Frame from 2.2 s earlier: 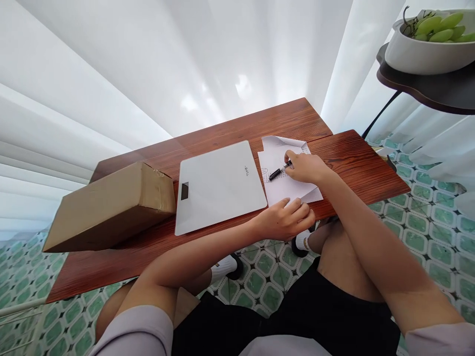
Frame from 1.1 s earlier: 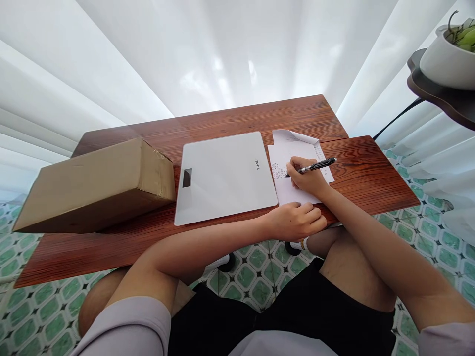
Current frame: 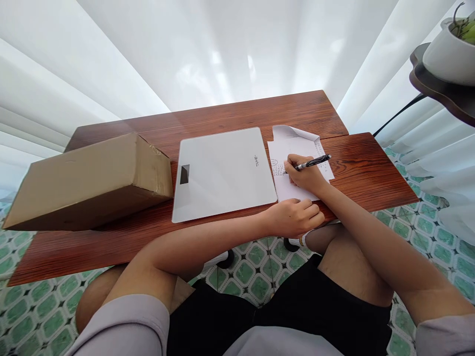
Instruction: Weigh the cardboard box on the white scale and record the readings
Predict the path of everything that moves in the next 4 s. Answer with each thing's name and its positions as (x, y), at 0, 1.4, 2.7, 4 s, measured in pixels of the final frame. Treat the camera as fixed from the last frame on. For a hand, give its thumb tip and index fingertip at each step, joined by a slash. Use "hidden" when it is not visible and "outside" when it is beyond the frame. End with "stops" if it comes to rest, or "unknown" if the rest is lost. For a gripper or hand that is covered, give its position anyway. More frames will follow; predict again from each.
black pen: (308, 164) (320, 163) (294, 174) (294, 174)
left hand: (313, 219)/(312, 220) (314, 219)/(312, 220) (313, 226)/(309, 221) (178, 211)/(190, 209)
right hand: (286, 163)/(295, 171) (292, 152)/(298, 161) (286, 146)/(288, 155) (241, 209)/(253, 212)

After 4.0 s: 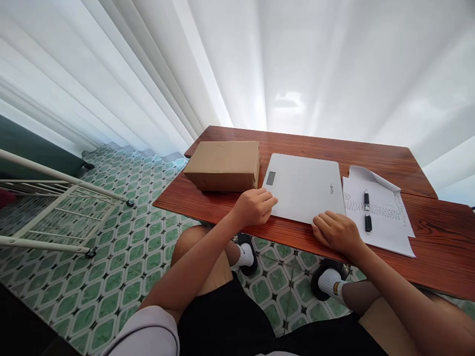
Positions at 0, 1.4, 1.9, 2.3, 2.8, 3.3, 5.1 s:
brown cardboard box: (225, 164) (226, 166) (225, 165) (226, 156) (255, 148) (304, 159) (321, 177)
left hand: (268, 202)/(273, 204) (194, 160)/(192, 155) (197, 164)/(196, 156) (189, 161)/(190, 157) (210, 156)/(216, 148) (250, 165)/(261, 151) (263, 176)/(270, 164)
right hand: (314, 222)/(321, 230) (247, 165)/(260, 155) (246, 165)/(252, 159) (245, 165)/(253, 152) (278, 170)/(290, 146) (330, 185)/(342, 161) unknown

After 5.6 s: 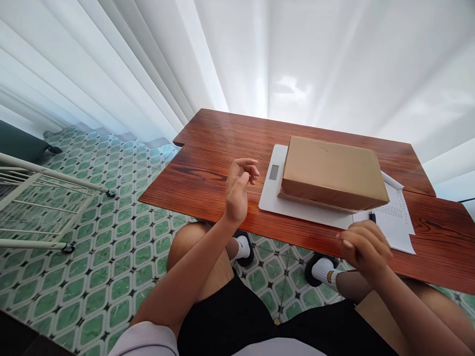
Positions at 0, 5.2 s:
left hand: (248, 173)/(256, 165) (317, 256)/(295, 246)

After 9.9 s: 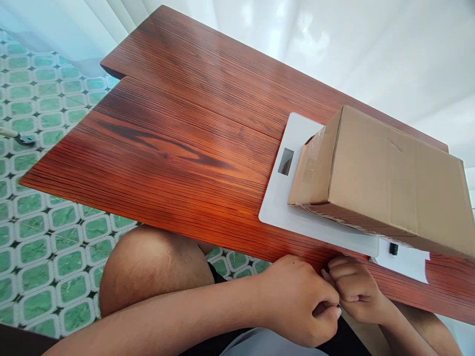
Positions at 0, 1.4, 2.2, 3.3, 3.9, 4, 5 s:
left hand: (330, 316)/(314, 313) (328, 307)/(314, 304) (330, 305)/(314, 303) (335, 299)/(316, 300) (330, 295)/(315, 298) (330, 294)/(314, 297) (336, 290)/(311, 294)
right hand: (330, 281)/(359, 297) (333, 290)/(360, 298) (334, 289)/(359, 299) (333, 286)/(359, 300) (331, 284)/(360, 301) (331, 284)/(359, 300) (334, 279)/(351, 290)

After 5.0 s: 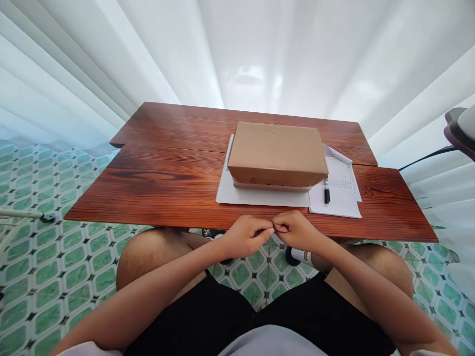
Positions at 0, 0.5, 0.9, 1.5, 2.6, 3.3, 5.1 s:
brown cardboard box: (278, 156) (278, 156) (278, 156) (278, 156) (278, 157) (251, 142) (170, 154)
left hand: (273, 231)/(259, 240) (275, 227)/(266, 235) (283, 204)/(273, 218) (222, 154)/(221, 138) (233, 159)/(234, 144) (193, 144)/(196, 125) (114, 158)/(110, 139)
right hand: (282, 231)/(289, 231) (280, 219)/(283, 221) (309, 192)/(313, 205) (335, 173)/(330, 156) (323, 171)/(317, 153) (298, 155)/(292, 138) (200, 153)/(200, 140)

